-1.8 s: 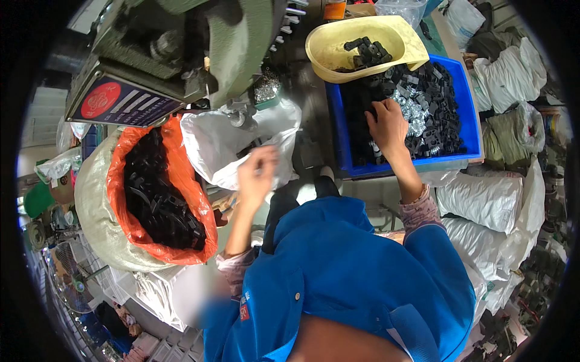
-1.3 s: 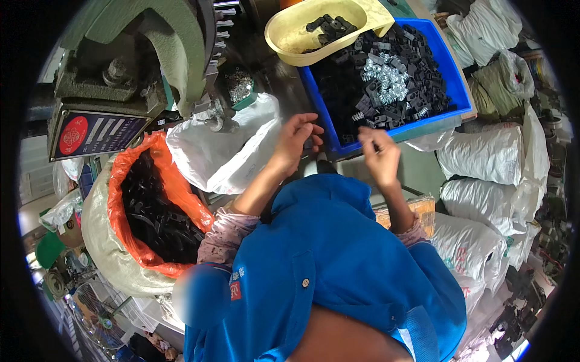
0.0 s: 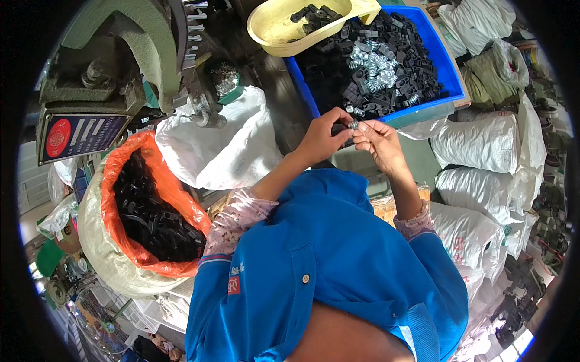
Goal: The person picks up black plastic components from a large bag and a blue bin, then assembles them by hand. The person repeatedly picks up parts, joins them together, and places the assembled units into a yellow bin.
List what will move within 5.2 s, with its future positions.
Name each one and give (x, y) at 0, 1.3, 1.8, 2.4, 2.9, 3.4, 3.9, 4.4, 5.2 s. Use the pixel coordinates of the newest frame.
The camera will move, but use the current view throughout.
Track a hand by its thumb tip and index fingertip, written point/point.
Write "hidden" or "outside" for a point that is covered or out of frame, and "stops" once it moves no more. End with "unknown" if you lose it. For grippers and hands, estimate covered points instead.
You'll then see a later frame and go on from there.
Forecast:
small black plastic latch block: (339, 129) (337, 121) (270, 117) (214, 162) (219, 161) (213, 163) (213, 157) (222, 147) (227, 129)
small silver coil spring: (353, 125) (351, 109) (286, 106) (217, 155) (212, 164) (208, 171) (208, 167) (214, 152) (227, 138)
left hand: (352, 132)/(348, 123) (338, 98)/(345, 110) (279, 121)/(269, 105) (229, 160)/(213, 149) (220, 177)/(208, 165) (208, 180)/(201, 172) (208, 180)/(195, 173) (160, 221)/(152, 216) (218, 172)/(219, 152)
right hand: (361, 125)/(358, 124) (364, 107)/(368, 95) (294, 106)/(288, 98) (222, 156)/(205, 154) (218, 144)/(225, 155) (215, 154)/(214, 155) (215, 153)/(213, 150) (228, 142)/(222, 140) (232, 116)/(224, 117)

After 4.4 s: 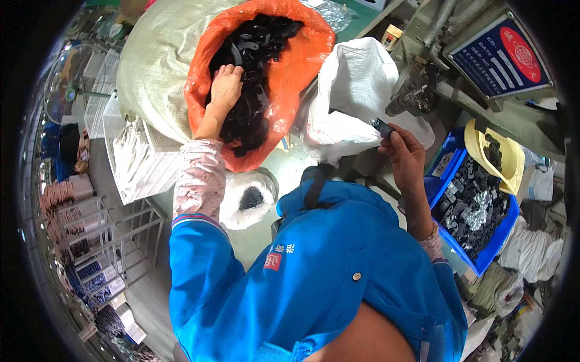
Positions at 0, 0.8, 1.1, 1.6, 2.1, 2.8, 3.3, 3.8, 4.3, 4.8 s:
small black plastic latch block: (384, 129) (410, 132) (417, 138) (415, 146) (434, 159) (443, 172) (433, 146) (411, 136) (402, 115) (408, 94)
small silver coil spring: (375, 122) (401, 134) (405, 142) hidden hidden hidden hidden hidden hidden hidden
curved black plastic lever: hidden (360, 153) (375, 162) (384, 168) (416, 162) (426, 178) (424, 151) (397, 140) (388, 117) (401, 95)
black plastic hinge bracket: hidden hidden hidden hidden hidden (488, 139) (481, 150) (434, 138) (421, 119) (423, 102)
left hand: (239, 83)/(240, 72) (374, 141)/(384, 131) (390, 157)/(401, 144) (401, 164)/(407, 152) (421, 174)/(425, 156) (435, 181)/(428, 175) (425, 159)/(414, 159) (403, 149)/(392, 146) (386, 123)/(403, 107) (397, 102)/(397, 91)
right hand: (395, 135)/(388, 125) (424, 134)/(417, 124) (432, 138)/(425, 130) (425, 145)/(420, 138) (443, 162)/(439, 157) (491, 144)/(490, 140) (485, 155)/(478, 144) (436, 144)/(435, 132) (418, 125)/(419, 113) (420, 109)/(423, 101)

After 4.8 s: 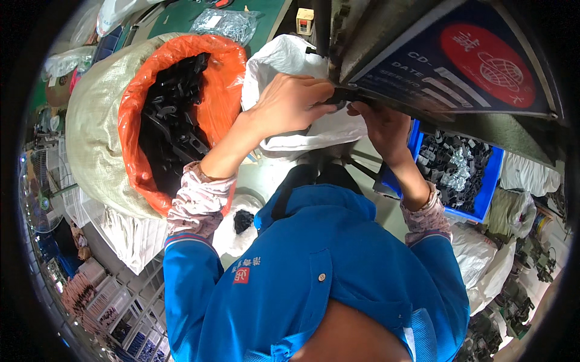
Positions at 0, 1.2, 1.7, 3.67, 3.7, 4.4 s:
small black plastic latch block: (335, 95) hidden (319, 136) (326, 143) (325, 142) hidden
curved black plastic lever: (328, 99) (314, 129) (310, 129) (303, 133) (302, 132) (289, 118)
black plastic hinge bracket: (355, 96) (343, 131) (326, 131) (332, 140) (331, 138) hidden
left hand: (325, 110)/(322, 96) (302, 151)/(295, 141) (306, 153)/(296, 153) (310, 157)/(305, 162) (310, 156)/(305, 161) (311, 152)/(310, 140)
right hand: (355, 105)/(356, 94) (332, 127)/(338, 129) (319, 111)/(328, 132) (320, 122)/(329, 143) (320, 121)/(329, 142) (458, 130)/(461, 109)

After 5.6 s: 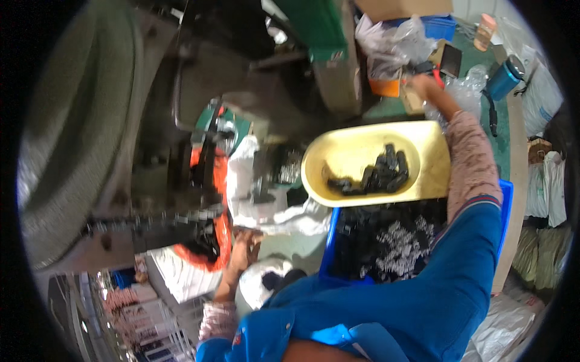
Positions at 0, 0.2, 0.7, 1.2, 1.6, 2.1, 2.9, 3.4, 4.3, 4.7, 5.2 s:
small metal wrench: hidden hidden (286, 263) (286, 204) (285, 200) (280, 199) (274, 196) (276, 196) (270, 200) (271, 201) (269, 195)
left hand: (258, 242)/(258, 234) (258, 231)/(261, 217) (282, 240)/(288, 236) (278, 191)/(281, 190) (279, 190)/(279, 188) (273, 187)/(275, 188) (274, 187)/(279, 185) (276, 188)/(281, 184) (277, 186)/(283, 186) (277, 188)/(282, 187) (274, 183)/(280, 183)
right hand: (414, 86)/(409, 82) (431, 50)/(429, 36) (273, 244)/(269, 246) (287, 209)/(283, 211) (289, 205)/(286, 210) (281, 206)/(280, 207) (268, 201)/(265, 199) (269, 201)/(267, 201) (267, 209)/(263, 211) (267, 209)/(263, 212) (262, 203)/(263, 200)

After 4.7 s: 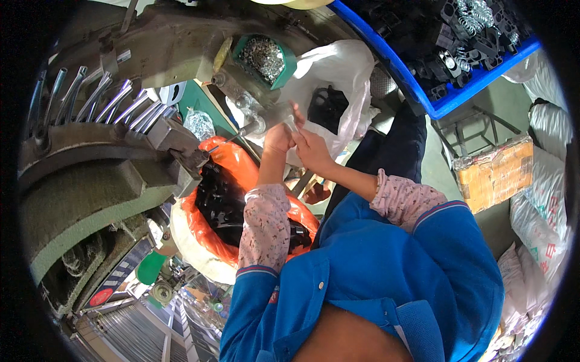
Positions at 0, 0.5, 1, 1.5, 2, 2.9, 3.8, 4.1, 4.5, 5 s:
white woven sack: (322, 98) (322, 98) (322, 98) (322, 98) (322, 98) (322, 98) (278, 139) (281, 146) (309, 115) (281, 126)
small metal wrench: (292, 124) (287, 124) (294, 115) (300, 106) (352, 147) hidden hidden hidden hidden hidden
left hand: (285, 108)/(289, 104) (279, 111)/(285, 105) (290, 108)/(296, 101) (289, 105)/(289, 104) (287, 106)/(293, 98) (308, 137)/(301, 130) (265, 184)/(244, 172) (263, 184)/(230, 182) (264, 86)/(259, 77) (311, 148)/(304, 141)
right hand: (295, 133)/(296, 142) (286, 136)/(285, 134) (296, 120)/(300, 126) (308, 118)/(314, 111) (362, 160)/(365, 164) unknown

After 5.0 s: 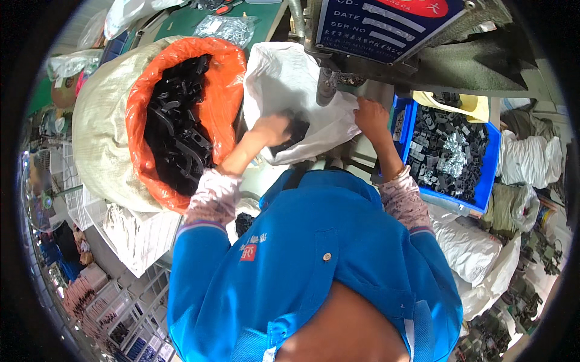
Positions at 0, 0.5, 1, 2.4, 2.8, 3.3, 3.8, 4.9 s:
curved black plastic lever: hidden hidden hidden (323, 135) (406, 157) (403, 148) (416, 147) (319, 129)
small black plastic latch block: hidden hidden hidden hidden (414, 177) (413, 159) (427, 160) (353, 127)
small silver coil spring: hidden hidden hidden hidden hidden hidden (435, 164) (340, 127)
left hand: (287, 137)/(284, 128) (315, 150)/(311, 135) (305, 115)/(307, 99) (338, 137)/(337, 131) (409, 178)/(410, 169) (412, 162)/(410, 155) (425, 168)/(427, 155) (338, 134)/(337, 132)
right hand: (353, 111)/(358, 100) (332, 70)/(331, 55) (346, 69)/(344, 67) (426, 150)/(432, 142) (415, 185)/(420, 176) (442, 167)/(444, 161) (442, 165)/(441, 161) (365, 132)/(358, 121)

